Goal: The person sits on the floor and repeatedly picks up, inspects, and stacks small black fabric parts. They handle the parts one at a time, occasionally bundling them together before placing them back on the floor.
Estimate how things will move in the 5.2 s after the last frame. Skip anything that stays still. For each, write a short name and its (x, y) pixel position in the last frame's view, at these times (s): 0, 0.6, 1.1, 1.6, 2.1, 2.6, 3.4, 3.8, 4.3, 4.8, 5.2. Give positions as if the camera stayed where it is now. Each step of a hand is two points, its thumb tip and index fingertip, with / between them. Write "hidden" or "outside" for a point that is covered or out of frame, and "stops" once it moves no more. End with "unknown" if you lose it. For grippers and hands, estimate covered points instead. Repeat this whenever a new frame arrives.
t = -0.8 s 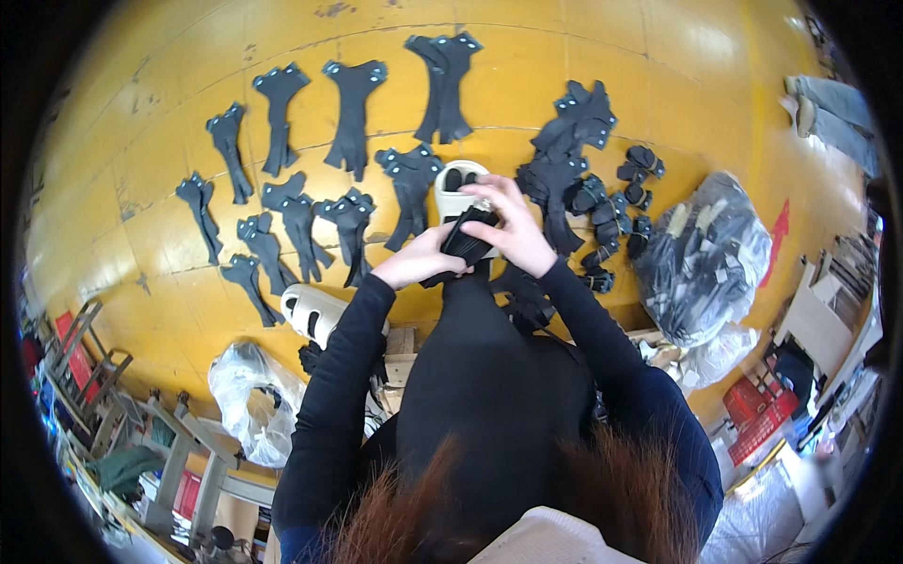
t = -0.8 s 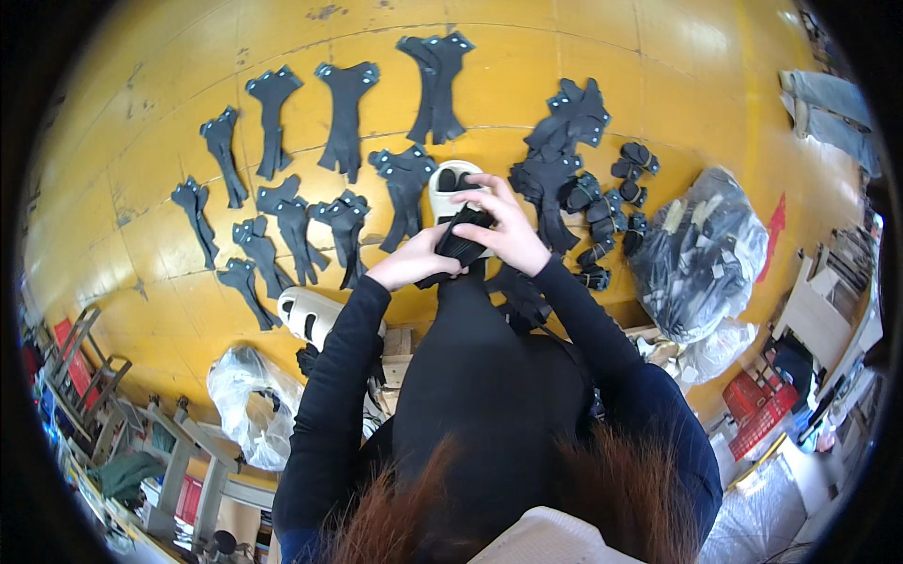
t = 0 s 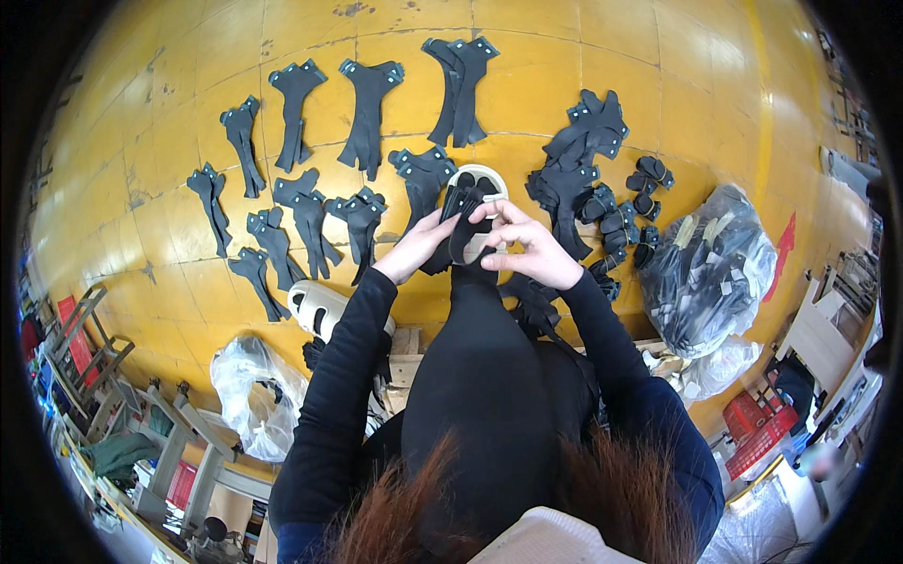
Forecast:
bundle of black fabric parts: (460, 228) (487, 244) (492, 233) (493, 230) (490, 232) (480, 207) (485, 208) (472, 211) (544, 128) (537, 127) (537, 127)
left hand: (456, 214)/(466, 215) (482, 264)/(478, 233) (484, 246)/(487, 214) (477, 247)/(484, 212) (476, 245)/(487, 213) (477, 223)/(483, 201) (475, 225)/(479, 191) (465, 226)/(467, 203) (384, 201)/(390, 196) (428, 229)/(430, 223) (430, 231)/(431, 225)
right hand: (485, 270)/(487, 260) (494, 253)/(492, 201) (500, 243)/(497, 221) (501, 250)/(493, 215) (505, 250)/(499, 211) (539, 204)/(539, 186) (500, 193)/(510, 159) (490, 218)/(487, 193) (558, 121)/(565, 110) (563, 238)/(561, 234) (572, 287)/(579, 283)

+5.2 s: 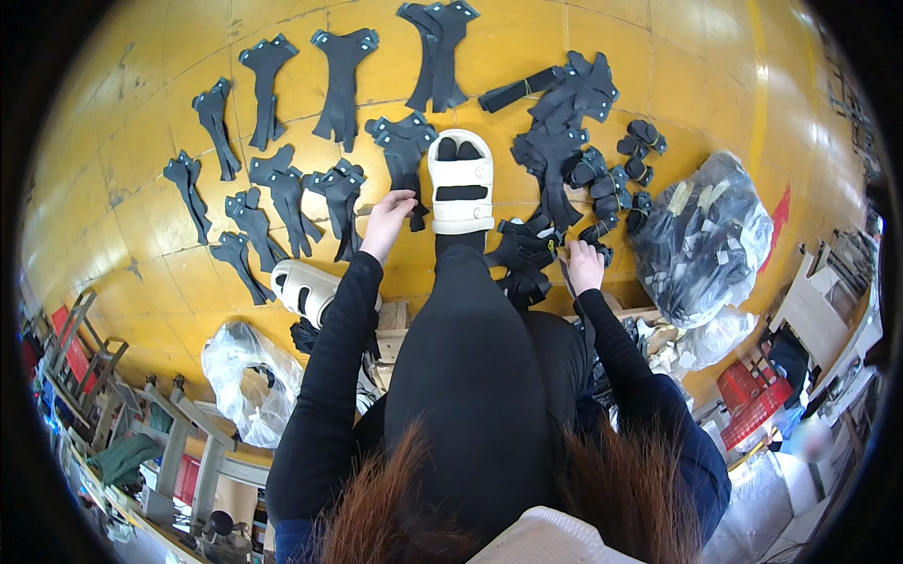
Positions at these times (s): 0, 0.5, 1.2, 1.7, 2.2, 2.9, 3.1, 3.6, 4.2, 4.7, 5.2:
black Y-shaped fabric part: (340, 195) (340, 195) (328, 187) (334, 193) (319, 203) (290, 198) (319, 178) (345, 165) (333, 152) (303, 149) (318, 158)
black Y-shaped fabric part: (404, 149) (404, 149) (404, 149) (404, 149) (403, 149) (401, 200) (382, 184) (390, 168) (366, 161) (344, 150) (366, 153)
black Y-shaped fabric part: (444, 49) (444, 49) (444, 49) (444, 49) (444, 49) (444, 49) (444, 49) (444, 49) (452, 48) (450, 69) (372, 145)
left hand: (412, 200)/(414, 194) (355, 202)/(343, 200) (355, 193)/(334, 183) (356, 198)/(341, 189) (329, 206)/(326, 189) (332, 195)/(335, 175) (361, 162)/(375, 159) (411, 182)/(414, 146) (378, 166)/(395, 174) (363, 156)/(377, 148) (382, 155)/(396, 155)
right hand: (563, 256)/(569, 251) (559, 236)/(564, 237) (542, 319)/(527, 322) (424, 168)/(416, 139) (419, 161)/(417, 131) (420, 204)/(416, 190) (398, 189)/(394, 176) (397, 171)/(386, 146) (455, 27)/(458, 5) (465, 71)/(464, 56) (360, 104)/(359, 92)

